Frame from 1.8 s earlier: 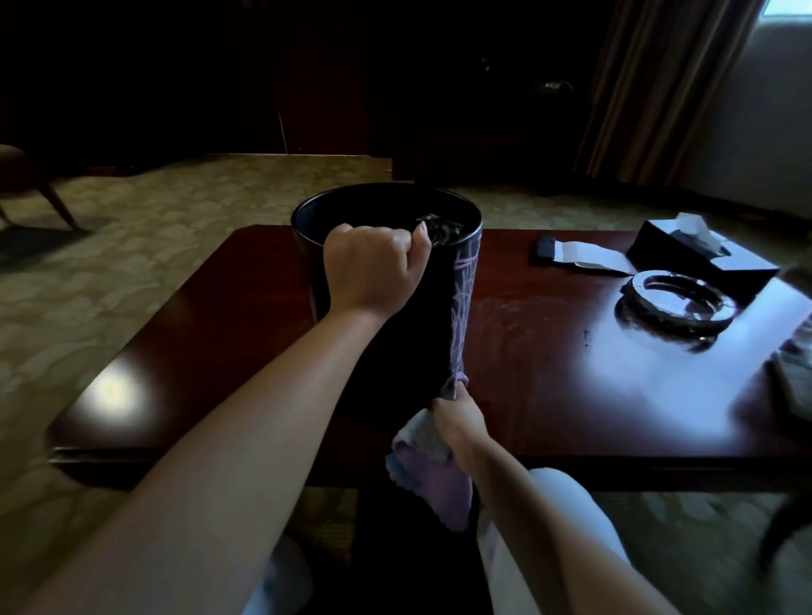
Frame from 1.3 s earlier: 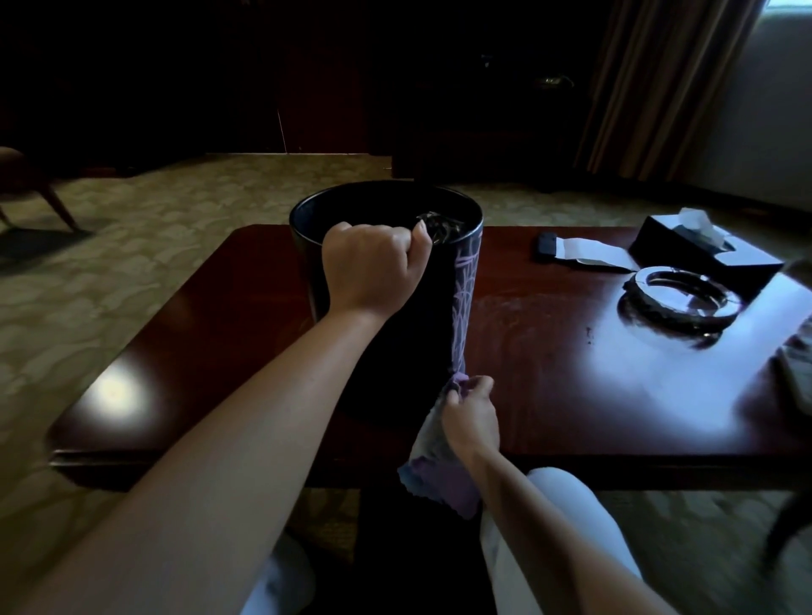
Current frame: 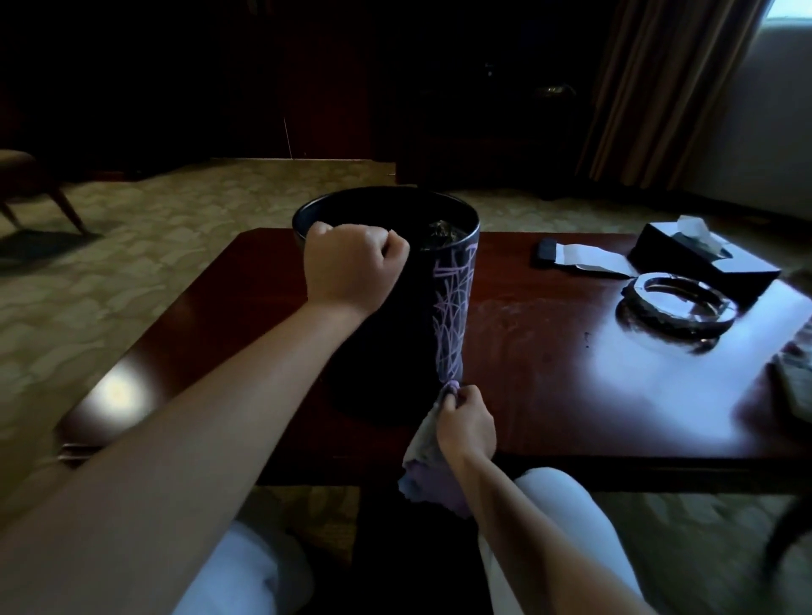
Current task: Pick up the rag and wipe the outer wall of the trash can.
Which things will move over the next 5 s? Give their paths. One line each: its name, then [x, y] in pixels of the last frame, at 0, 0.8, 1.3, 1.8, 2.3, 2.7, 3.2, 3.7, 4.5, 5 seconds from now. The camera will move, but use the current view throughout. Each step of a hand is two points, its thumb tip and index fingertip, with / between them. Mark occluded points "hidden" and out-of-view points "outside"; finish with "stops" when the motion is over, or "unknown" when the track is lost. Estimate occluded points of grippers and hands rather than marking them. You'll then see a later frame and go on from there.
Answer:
purple, grey and blue rag: [429, 467] [409, 455] [395, 442] [404, 401] [409, 381] [413, 372] [412, 356] [405, 333] [389, 397] [408, 454]
right hand: [455, 384]/[451, 400] [440, 384]/[434, 391] [422, 378]/[422, 380] [426, 327]/[426, 345] [429, 293]/[427, 303] [436, 275]/[432, 296] [440, 260]/[436, 281] [436, 232]/[431, 255] [412, 322]/[408, 330] [431, 390]/[425, 406]

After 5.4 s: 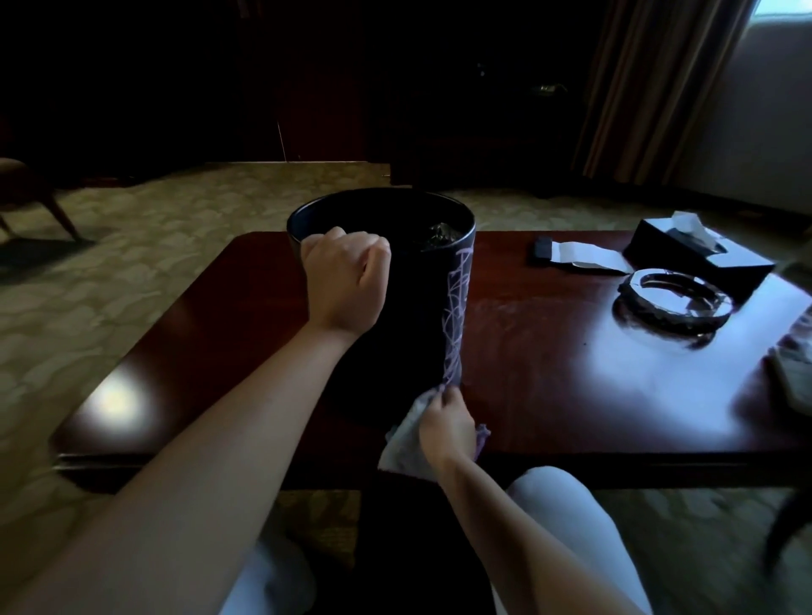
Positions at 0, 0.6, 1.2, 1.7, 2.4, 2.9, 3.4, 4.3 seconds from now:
purple, grey and blue rag: [409, 445] [415, 440] [425, 444] [432, 452] [435, 449] [435, 449] [445, 446] [421, 465]
left hand: [373, 236]/[368, 272] [374, 238]/[366, 273] [378, 241]/[369, 275] [378, 242]/[368, 277] [378, 245]/[368, 278] [377, 245]/[368, 278] [381, 228]/[386, 263] [374, 235]/[394, 263]
right hand: [439, 386]/[428, 394] [448, 381]/[435, 393] [453, 384]/[447, 396] [445, 394]/[441, 402] [450, 390]/[446, 401] [448, 391]/[447, 402] [465, 380]/[457, 400] [432, 396]/[426, 401]

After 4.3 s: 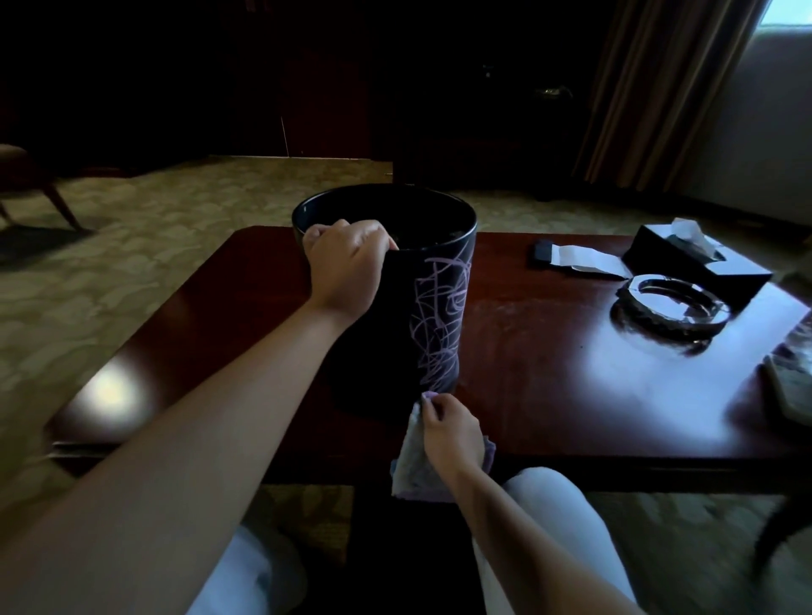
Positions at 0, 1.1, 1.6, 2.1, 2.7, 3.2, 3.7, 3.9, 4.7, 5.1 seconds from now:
purple, grey and blue rag: [416, 463] [425, 455] [422, 454] [415, 446] [401, 441] [390, 424] [401, 437] [407, 443] [414, 439] [414, 432]
left hand: [376, 231]/[395, 261] [377, 236]/[379, 268] stops
right hand: [429, 394]/[423, 399] [437, 389]/[430, 405] [439, 387]/[449, 392] [448, 376]/[441, 386] [441, 375]/[433, 384] [435, 357]/[428, 365] [437, 369]/[429, 376] [441, 375]/[432, 384] [439, 371]/[432, 378] [440, 354]/[432, 365]

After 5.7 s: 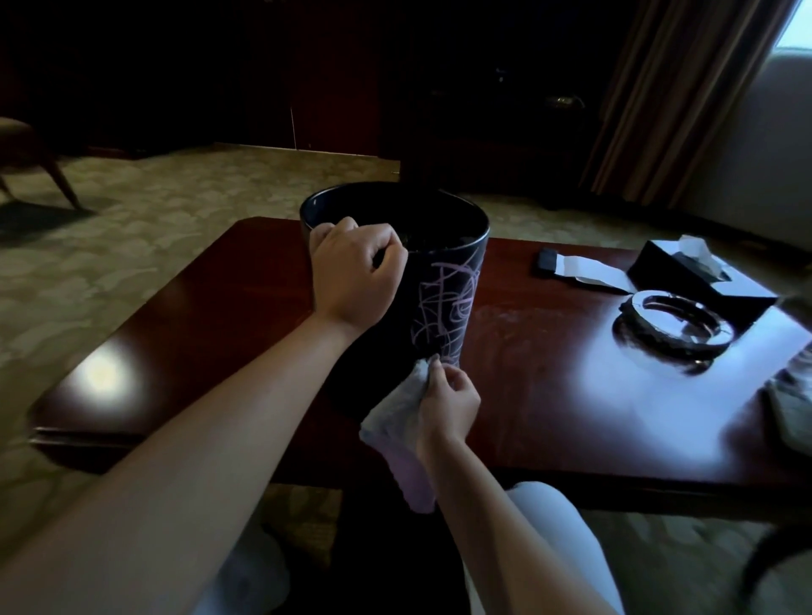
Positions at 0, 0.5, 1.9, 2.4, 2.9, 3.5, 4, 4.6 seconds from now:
purple, grey and blue rag: [398, 431] [392, 427] [384, 409] [389, 396] [385, 362] [384, 348] [382, 347] [400, 327]
left hand: [389, 240]/[389, 271] [390, 240]/[390, 271] [384, 228]/[396, 263] [385, 231]/[399, 260] [380, 218]/[394, 240] [379, 215]/[387, 233] [375, 214]/[382, 233] [379, 223]/[382, 243]
right hand: [433, 353]/[423, 366] [429, 344]/[419, 357] [430, 316]/[423, 332] [439, 301]/[432, 320] [434, 258]/[429, 281] [426, 238]/[420, 263] [428, 234]/[424, 259] [461, 239]/[447, 256]

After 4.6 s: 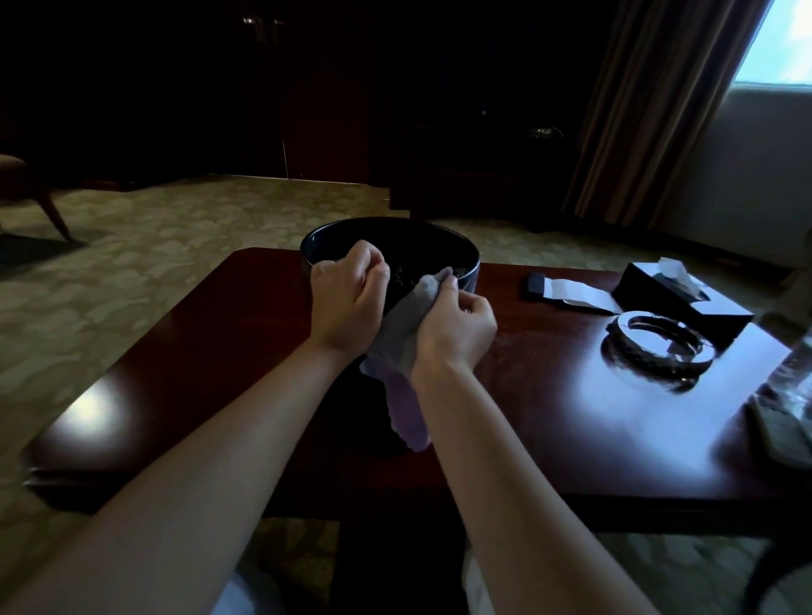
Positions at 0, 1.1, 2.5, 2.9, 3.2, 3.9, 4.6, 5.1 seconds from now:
purple, grey and blue rag: [398, 358] [402, 459] [416, 489] [406, 498] [418, 488] [402, 494] [399, 495] [412, 490]
left hand: [376, 260]/[379, 279] [381, 271]/[383, 285] [389, 274]/[384, 303] [396, 267]/[380, 297] [390, 270]/[375, 295] [396, 248]/[389, 297] [385, 257]/[380, 292] [385, 253]/[368, 296]
right hand: [453, 273]/[440, 289] [445, 382]/[438, 395] [448, 414]/[444, 423] [424, 427]/[427, 442] [447, 411]/[444, 424] [408, 448]/[409, 434] [428, 430]/[426, 434] [441, 418]/[447, 419]

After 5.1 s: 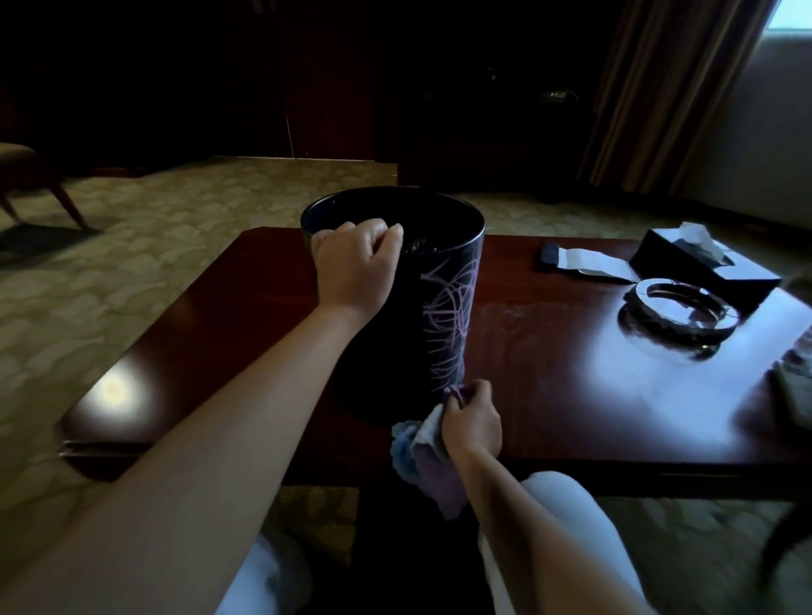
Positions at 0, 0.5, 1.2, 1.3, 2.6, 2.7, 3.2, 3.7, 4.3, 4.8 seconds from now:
purple, grey and blue rag: [428, 458] [420, 466] [415, 464] [413, 463] [392, 399] [398, 439] [396, 336] [403, 454] [405, 315] [420, 451]
left hand: [394, 219]/[379, 263] [391, 222]/[378, 264] [393, 226]/[380, 263] [393, 226]/[380, 263] [392, 224]/[381, 264] [392, 225]/[380, 264] [380, 214]/[394, 254] [380, 214]/[396, 258] stops
right hand: [455, 388]/[461, 389] [432, 407]/[431, 404] [438, 395]/[438, 394] [444, 392]/[442, 393] [431, 334]/[435, 345] [428, 379]/[430, 387] [429, 260]/[429, 272] [427, 396]/[426, 399] [443, 232]/[443, 245] [445, 387]/[443, 392]

